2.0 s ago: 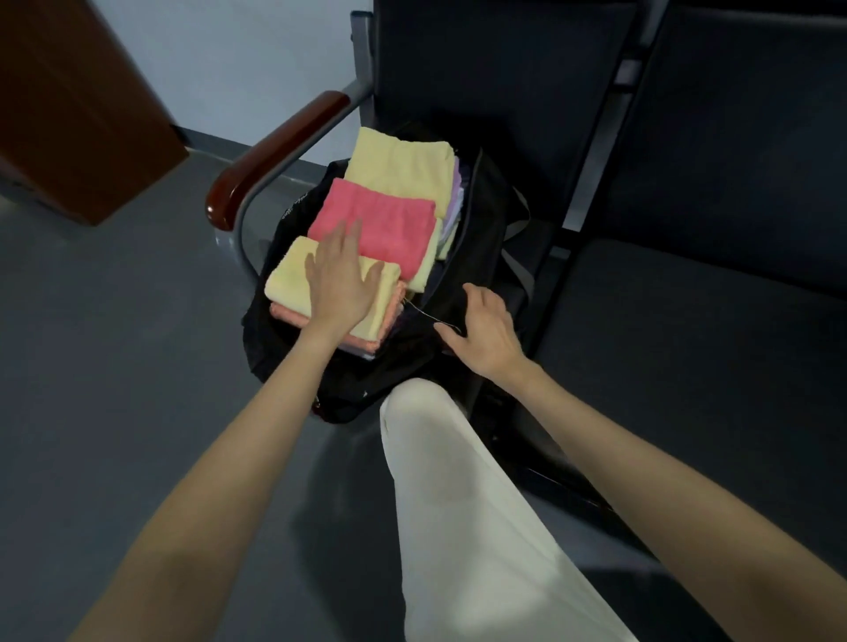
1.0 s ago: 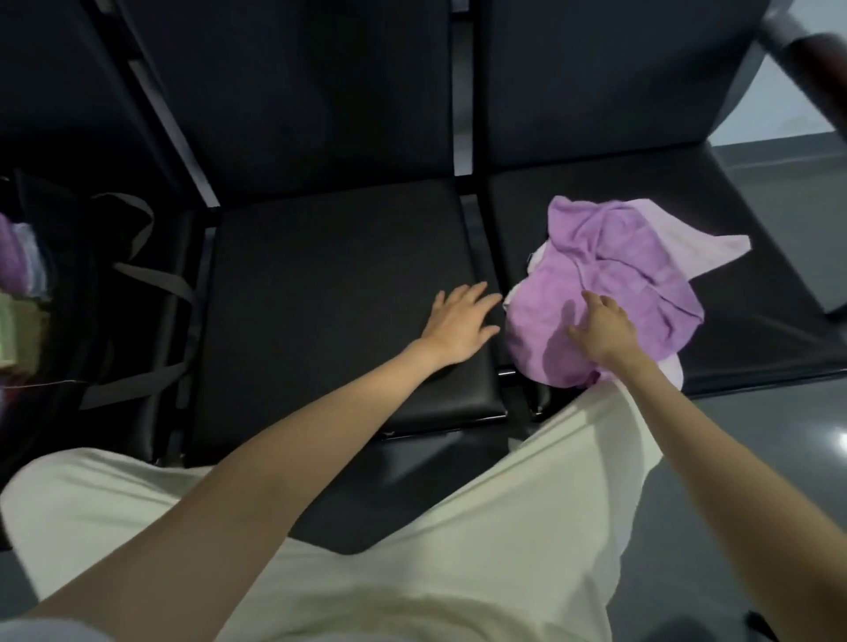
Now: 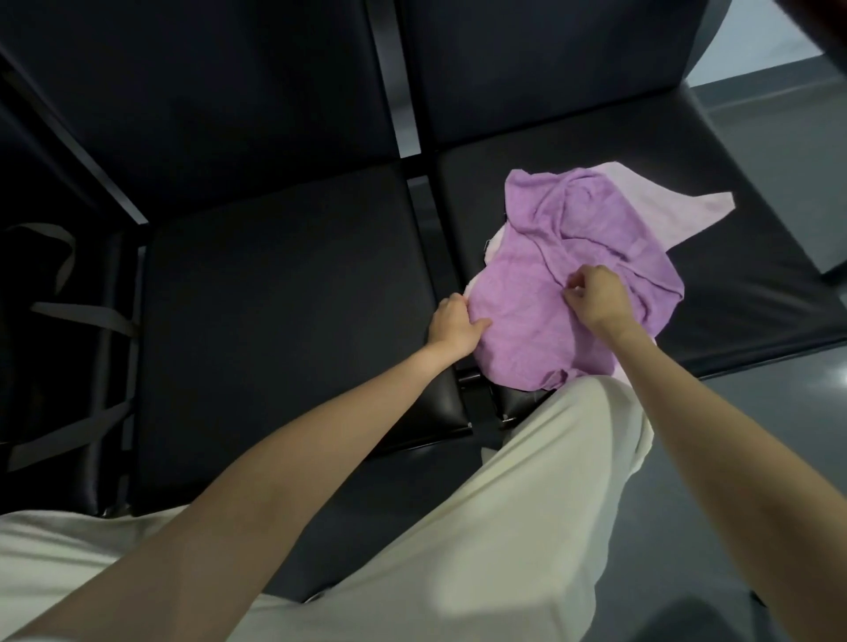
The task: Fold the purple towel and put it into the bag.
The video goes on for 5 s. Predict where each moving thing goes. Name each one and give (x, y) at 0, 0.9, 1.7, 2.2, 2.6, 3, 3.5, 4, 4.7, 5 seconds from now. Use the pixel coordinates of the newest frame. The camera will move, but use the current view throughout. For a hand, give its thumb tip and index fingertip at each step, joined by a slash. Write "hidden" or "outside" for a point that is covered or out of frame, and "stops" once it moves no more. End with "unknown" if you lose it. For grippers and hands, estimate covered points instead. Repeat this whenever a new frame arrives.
purple towel: (566, 275) (510, 282) (226, 369) (218, 373) (222, 371) (227, 369) (266, 365) (265, 376) (139, 345) (18, 334)
left hand: (489, 321)/(466, 310) (425, 157)/(420, 170) (187, 324)/(194, 323) (259, 375)/(252, 372) (264, 367)/(270, 378) (261, 362)/(272, 375) (285, 276)/(279, 267) (200, 304)/(189, 298) outside outside
right hand: (568, 291)/(573, 288) (570, 128)/(562, 124) (310, 294)/(309, 286) (319, 374)/(309, 370) (296, 411)/(297, 385) (311, 399)/(309, 404) (329, 381)/(333, 390) (379, 380)/(381, 386) (313, 258)/(306, 248) (250, 230)/(236, 200)

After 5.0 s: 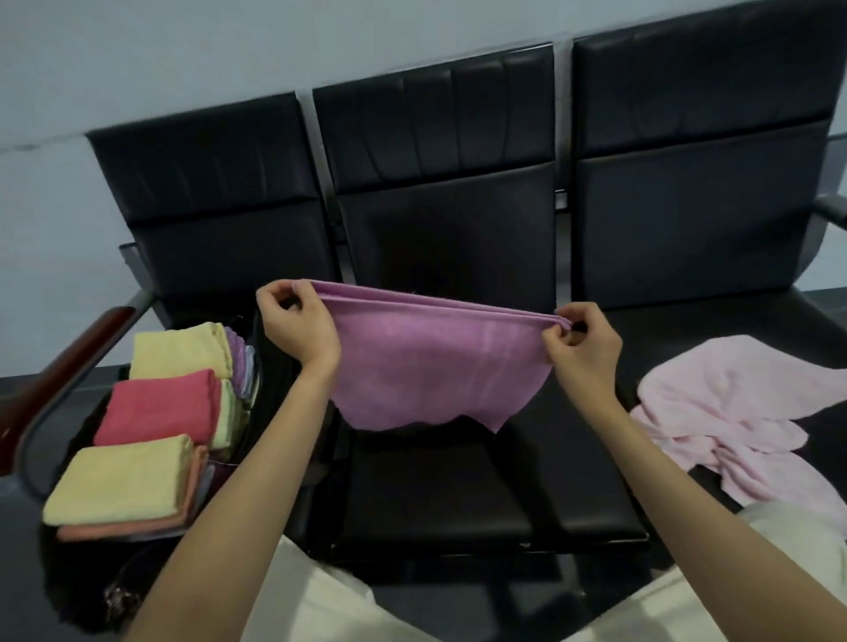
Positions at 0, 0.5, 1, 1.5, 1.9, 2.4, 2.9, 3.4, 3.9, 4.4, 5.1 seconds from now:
purple towel: (437, 360) (444, 351) (463, 324) (464, 423) (464, 424) (464, 416) (462, 417) (478, 422) (448, 432) (448, 435) (453, 455)
left hand: (294, 286)/(295, 287) (329, 260)/(339, 259) (355, 311)/(370, 309) (358, 498)/(366, 502) (444, 518)/(438, 490) (536, 480)/(526, 484) (514, 481)/(499, 474) (519, 495)/(501, 486) (415, 498)/(415, 499) (397, 501)/(386, 524) (412, 534)/(405, 546)
right hand: (552, 327)/(555, 311) (557, 278)/(550, 274) (575, 319)/(566, 311) (554, 481)/(546, 475) (548, 489)/(547, 478) (562, 462)/(561, 459) (534, 378)/(543, 382) (543, 351)/(545, 351) (453, 348)/(452, 350) (441, 396)/(440, 397) (501, 524)/(513, 544)

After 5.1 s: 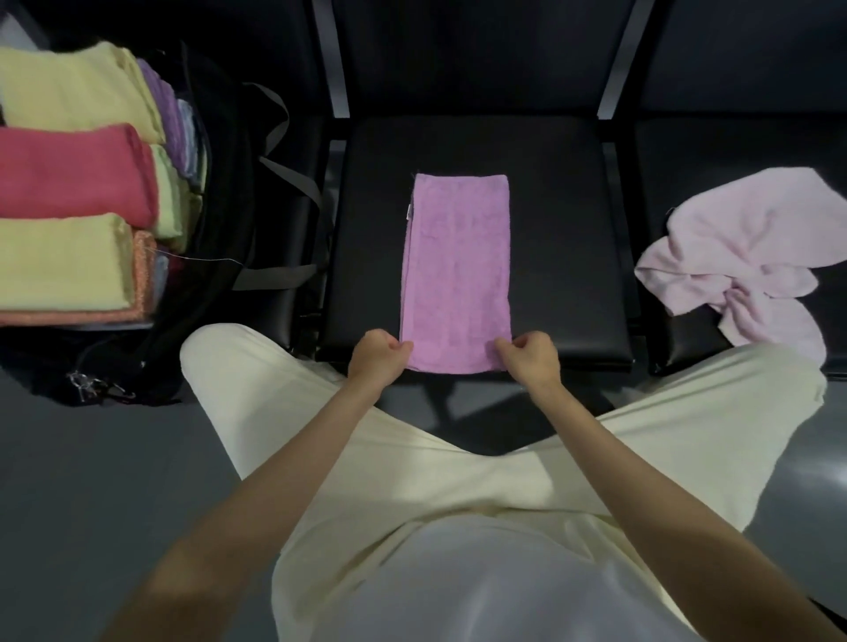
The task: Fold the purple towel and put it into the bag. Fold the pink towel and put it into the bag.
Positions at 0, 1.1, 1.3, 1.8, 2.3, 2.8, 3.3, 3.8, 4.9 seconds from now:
purple towel: (458, 273) (459, 262) (459, 263) (468, 299) (463, 296) (461, 303) (284, 226) (48, 147) (54, 173)
left hand: (405, 346)/(399, 356) (427, 312)/(425, 296) (416, 328)/(426, 307) (423, 326)/(433, 322) (416, 269)/(394, 249) (431, 309)/(409, 309) (223, 225)/(207, 215) outside (355, 231)/(330, 186)
right hand: (498, 344)/(509, 362) (495, 315)/(496, 294) (508, 325)/(497, 300) (514, 327)/(521, 330) (503, 266)/(513, 266) (491, 306)/(507, 310) (321, 238)/(342, 218) (80, 152)/(95, 151) (476, 266)/(504, 219)

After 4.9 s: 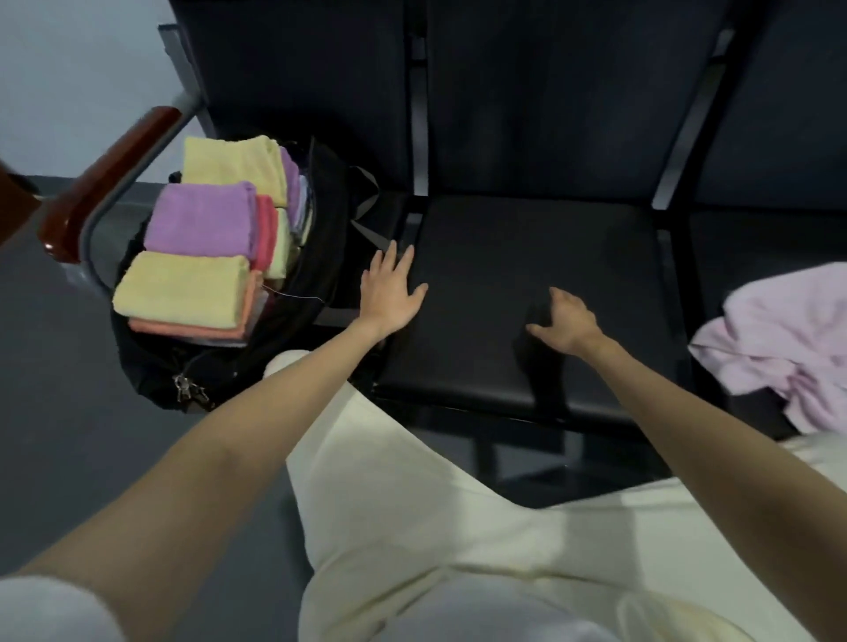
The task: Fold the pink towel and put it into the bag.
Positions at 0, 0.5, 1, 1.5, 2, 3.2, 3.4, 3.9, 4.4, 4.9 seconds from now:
light pink towel: (787, 342) outside outside outside (817, 311) (564, 300) (561, 297) (562, 296) (557, 299) (539, 290)
left hand: (423, 283)/(407, 245) (633, 335)/(635, 296) (754, 356)/(741, 345) (771, 269)/(772, 278) (672, 223)/(675, 226) (424, 236)/(426, 231) (431, 238)/(431, 233) (430, 243)/(431, 238) (427, 244)/(427, 240) (397, 255)/(396, 251)
right hand: (527, 324)/(556, 285) (745, 355)/(779, 340) (805, 377)/(807, 368) outside/(838, 331) (761, 333)/(765, 332) (630, 288)/(625, 296) (582, 320)/(581, 314) (560, 367)/(552, 367) (545, 360)/(551, 358) (563, 334)/(574, 328)

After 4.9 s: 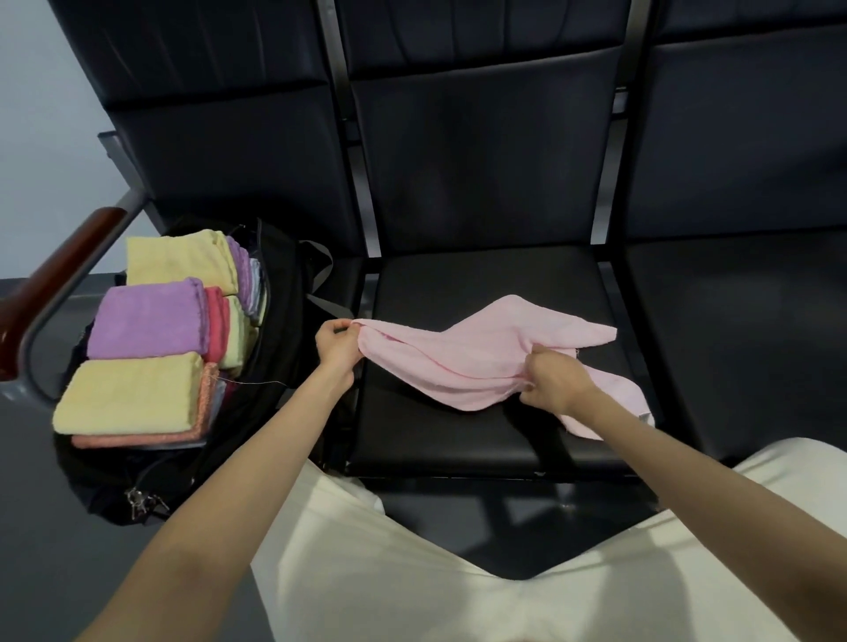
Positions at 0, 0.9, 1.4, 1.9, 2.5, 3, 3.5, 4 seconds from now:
light pink towel: (492, 353) (490, 369) (485, 344) (465, 305) (490, 228) (488, 288) (478, 362) (474, 352)
left hand: (354, 328)/(353, 324) (346, 344)/(350, 339) (340, 270)/(336, 265) (279, 184)/(275, 188) (332, 108)/(346, 105) (365, 296)/(370, 296) (355, 431)/(361, 427) (515, 435)/(509, 409)
right hand: (527, 386)/(536, 377) (573, 346)/(562, 339) (571, 294)/(570, 291) (639, 230)/(645, 212) (647, 141)/(640, 137) (602, 308)/(593, 304) (567, 426)/(565, 420) (557, 421)/(565, 410)

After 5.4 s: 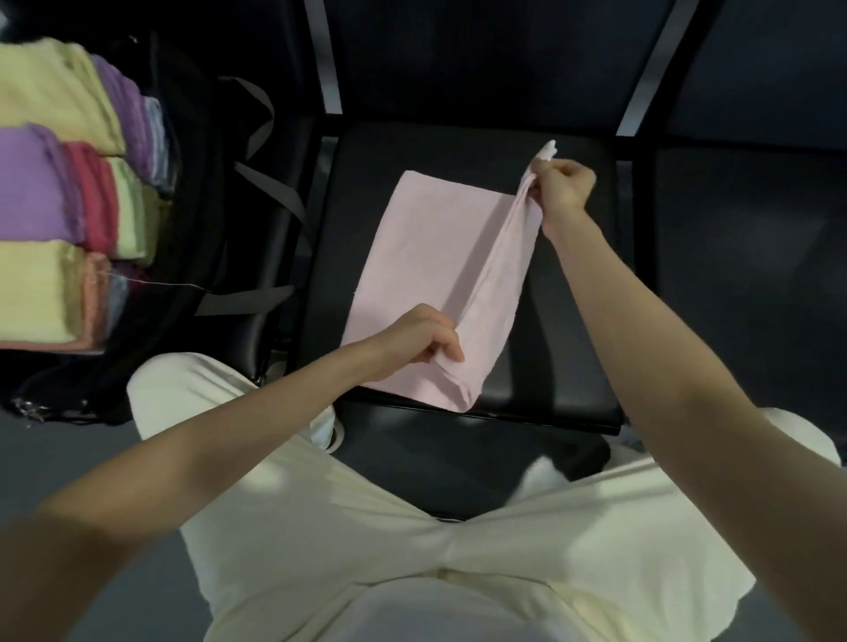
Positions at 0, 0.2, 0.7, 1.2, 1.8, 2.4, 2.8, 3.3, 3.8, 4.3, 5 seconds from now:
light pink towel: (447, 285) (428, 285) (420, 287) (420, 294) (417, 322) (425, 295) (424, 293) (426, 352) (427, 356) (421, 351) (159, 223)
left hand: (453, 358)/(431, 341) (393, 360)/(366, 345) (342, 356)/(338, 376) (358, 362)/(335, 360) (346, 378)/(351, 391) (361, 287)/(360, 287) (371, 363)/(379, 336) (365, 367)/(371, 358) (381, 315)/(351, 285) (397, 350)/(369, 343) (106, 222)/(55, 216)
right hand: (532, 169)/(537, 170) (467, 151)/(465, 154) (395, 187)/(409, 195) (457, 362)/(482, 348) (477, 376)/(487, 370) (480, 315)/(478, 320) (481, 370)/(463, 327) (485, 375)/(490, 386) (479, 330)/(492, 328) (460, 341)/(480, 345) (217, 217)/(217, 187)

